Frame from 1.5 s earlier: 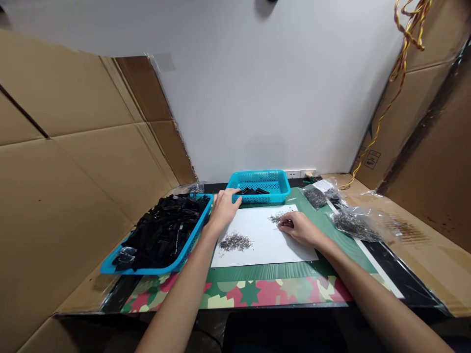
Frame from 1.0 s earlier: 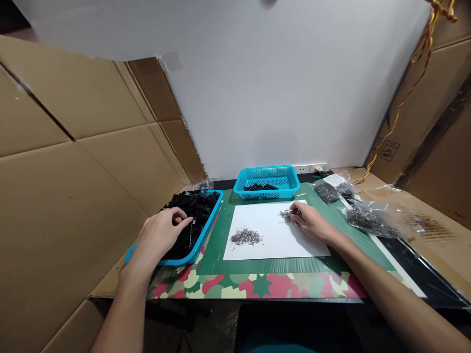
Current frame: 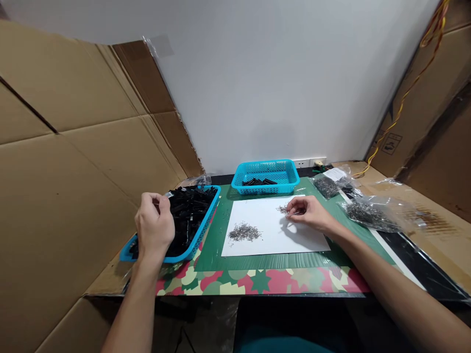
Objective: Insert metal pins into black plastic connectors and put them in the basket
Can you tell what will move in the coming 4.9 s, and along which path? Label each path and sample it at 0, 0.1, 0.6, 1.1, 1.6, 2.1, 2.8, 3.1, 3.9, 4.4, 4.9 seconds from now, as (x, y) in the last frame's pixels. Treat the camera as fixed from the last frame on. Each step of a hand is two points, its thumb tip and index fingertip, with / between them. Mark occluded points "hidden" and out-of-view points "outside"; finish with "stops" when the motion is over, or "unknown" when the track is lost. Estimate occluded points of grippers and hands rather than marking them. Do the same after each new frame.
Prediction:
black plastic connector: (158, 207) (157, 206) (232, 207) (273, 225) (278, 229) (280, 225) (279, 230) stops
thin metal rod: hidden hidden hidden hidden (286, 214) (285, 212) (285, 221) (285, 225) (287, 208) hidden hidden
left hand: (163, 198)/(163, 203) (163, 197)/(163, 201) (230, 217)/(229, 216) (274, 233)/(272, 234) (275, 237)/(282, 233) (278, 234)/(275, 234) (276, 235)/(278, 237) (275, 235)/(279, 239) (274, 235)/(278, 240) (273, 235)/(276, 244) (272, 235)/(274, 246)
right hand: (287, 218)/(288, 213) (286, 219)/(288, 214) (282, 219)/(284, 216) (280, 216)/(282, 212) (281, 216)/(283, 215) (283, 216)/(283, 211) (289, 223)/(281, 217) (287, 224)/(283, 218) (287, 211)/(281, 213) (277, 212)/(285, 213) (279, 215)/(287, 217)

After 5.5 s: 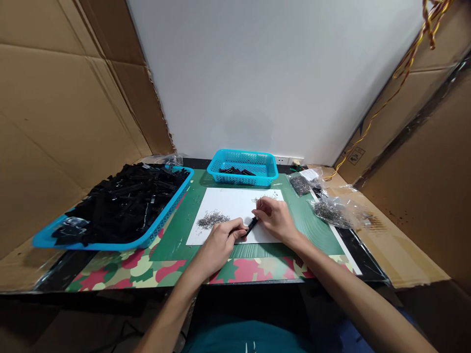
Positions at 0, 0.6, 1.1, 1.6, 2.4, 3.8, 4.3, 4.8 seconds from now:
black plastic connector: (252, 225) (236, 211) (211, 175) (234, 159) (246, 179) (253, 188) stops
thin metal rod: hidden (260, 203) hidden hidden hidden (264, 207) (263, 210) (263, 214)
left hand: (244, 228)/(243, 240) (233, 216)/(233, 214) (214, 188)/(218, 188) (233, 165)/(238, 168) (244, 189)/(245, 190) (250, 199)/(250, 182) (251, 199)/(253, 188) (251, 201)/(253, 189)
right hand: (254, 212)/(259, 214) (260, 200)/(255, 202) (237, 223)/(234, 224) (237, 222)/(234, 223) (251, 189)/(253, 193) (256, 199)/(257, 210) (257, 200)/(254, 208) (257, 200)/(252, 205)

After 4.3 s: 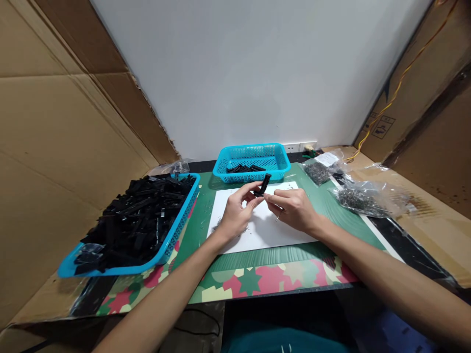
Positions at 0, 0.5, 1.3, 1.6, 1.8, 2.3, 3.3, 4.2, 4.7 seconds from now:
left hand: (263, 197)/(263, 184) (264, 199)/(264, 185) (263, 194)/(258, 176) (265, 197)/(260, 177) (265, 197)/(262, 180) (265, 199)/(263, 186) (267, 203)/(264, 189) (267, 207)/(266, 193) (267, 202)/(268, 190)
right hand: (270, 198)/(268, 206) (270, 197)/(266, 204) (266, 197)/(262, 196) (269, 195)/(265, 198) (271, 195)/(266, 198) (269, 196)/(266, 201) (271, 200)/(267, 204) (269, 201)/(268, 207) (268, 201)/(267, 203)

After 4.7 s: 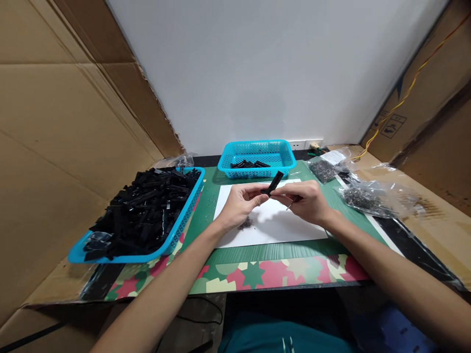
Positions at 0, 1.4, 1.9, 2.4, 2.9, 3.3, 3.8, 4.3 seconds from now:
black plastic connector: (274, 183) (273, 186) (272, 184) (274, 185) (270, 193) (262, 205) (271, 221) (271, 222)
thin metal rod: (289, 206) (289, 207) (289, 207) (286, 204) hidden hidden hidden (271, 197)
left hand: (273, 197)/(273, 186) (274, 201)/(273, 188) (274, 201)/(270, 188) (272, 195)/(274, 189) (267, 189)/(267, 205) (263, 212)/(258, 203) (264, 228)/(265, 225) (265, 229)/(266, 227)
right hand: (273, 196)/(272, 198) (279, 195)/(276, 202) (278, 195)/(274, 202) (274, 196)/(270, 197) (278, 191)/(273, 193) (270, 203)/(265, 208) (270, 206)/(259, 210) (262, 210)/(268, 214)

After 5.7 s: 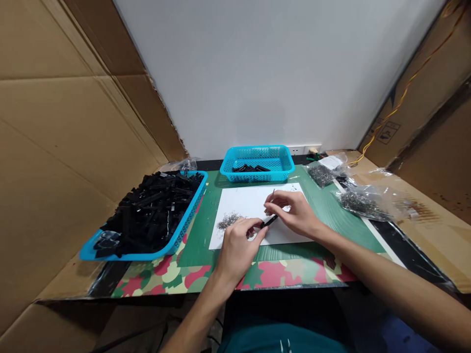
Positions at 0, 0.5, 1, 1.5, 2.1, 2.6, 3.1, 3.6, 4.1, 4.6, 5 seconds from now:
black plastic connector: (269, 221) (242, 179) (237, 168) hidden hidden hidden hidden hidden hidden hidden hidden
black plastic connector: hidden hidden hidden hidden (155, 180) (145, 179) (241, 212) (244, 213) (249, 212) (256, 218) (257, 219)
thin metal rod: (273, 195) hidden hidden hidden (251, 218) (255, 209) (260, 211) (261, 214) (267, 225) (273, 236) (273, 244)
left hand: (265, 227)/(266, 225) (238, 182)/(237, 178) (234, 167)/(238, 164) (174, 197)/(173, 199) (158, 183)/(161, 183) (157, 168)/(159, 167) (254, 208)/(248, 196) (260, 210)/(251, 198) (264, 220)/(252, 194) (253, 231)/(255, 208) (251, 233)/(257, 210)
right hand: (266, 204)/(267, 208) (280, 191)/(273, 193) (269, 213)/(269, 217) (252, 224)/(250, 225) (259, 221)/(256, 224) (262, 216)/(262, 217) (263, 217)/(258, 211) (263, 214)/(260, 216) (267, 206)/(267, 208) (268, 229)/(267, 236) (266, 231)/(267, 240)

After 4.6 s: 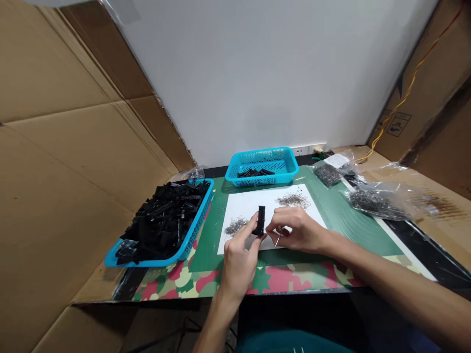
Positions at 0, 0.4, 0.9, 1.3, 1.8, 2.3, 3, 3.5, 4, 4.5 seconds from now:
black plastic connector: (261, 222) (262, 223) (262, 222) (262, 229) (272, 234) (266, 240) (264, 244) (271, 224) (258, 228) (264, 228)
thin metal rod: (277, 240) (278, 248) (278, 238) (279, 232) (274, 221) (270, 211) (265, 215) (275, 215) (283, 214) (284, 214)
left hand: (259, 235)/(259, 212) (257, 237)/(261, 214) (256, 237)/(263, 211) (265, 232)/(267, 223) (271, 241)/(271, 237) (268, 241)/(270, 240) (265, 241)/(270, 241) (265, 232)/(261, 229) (262, 232)/(258, 229) (267, 236)/(265, 234)
right hand: (272, 233)/(271, 240) (270, 235)/(272, 245) (265, 232)/(264, 237) (271, 223)/(269, 230) (276, 212)/(265, 215) (260, 226)/(267, 226) (259, 229)/(266, 233) (288, 188)/(286, 194) (288, 208)/(287, 211) (288, 207)/(286, 210)

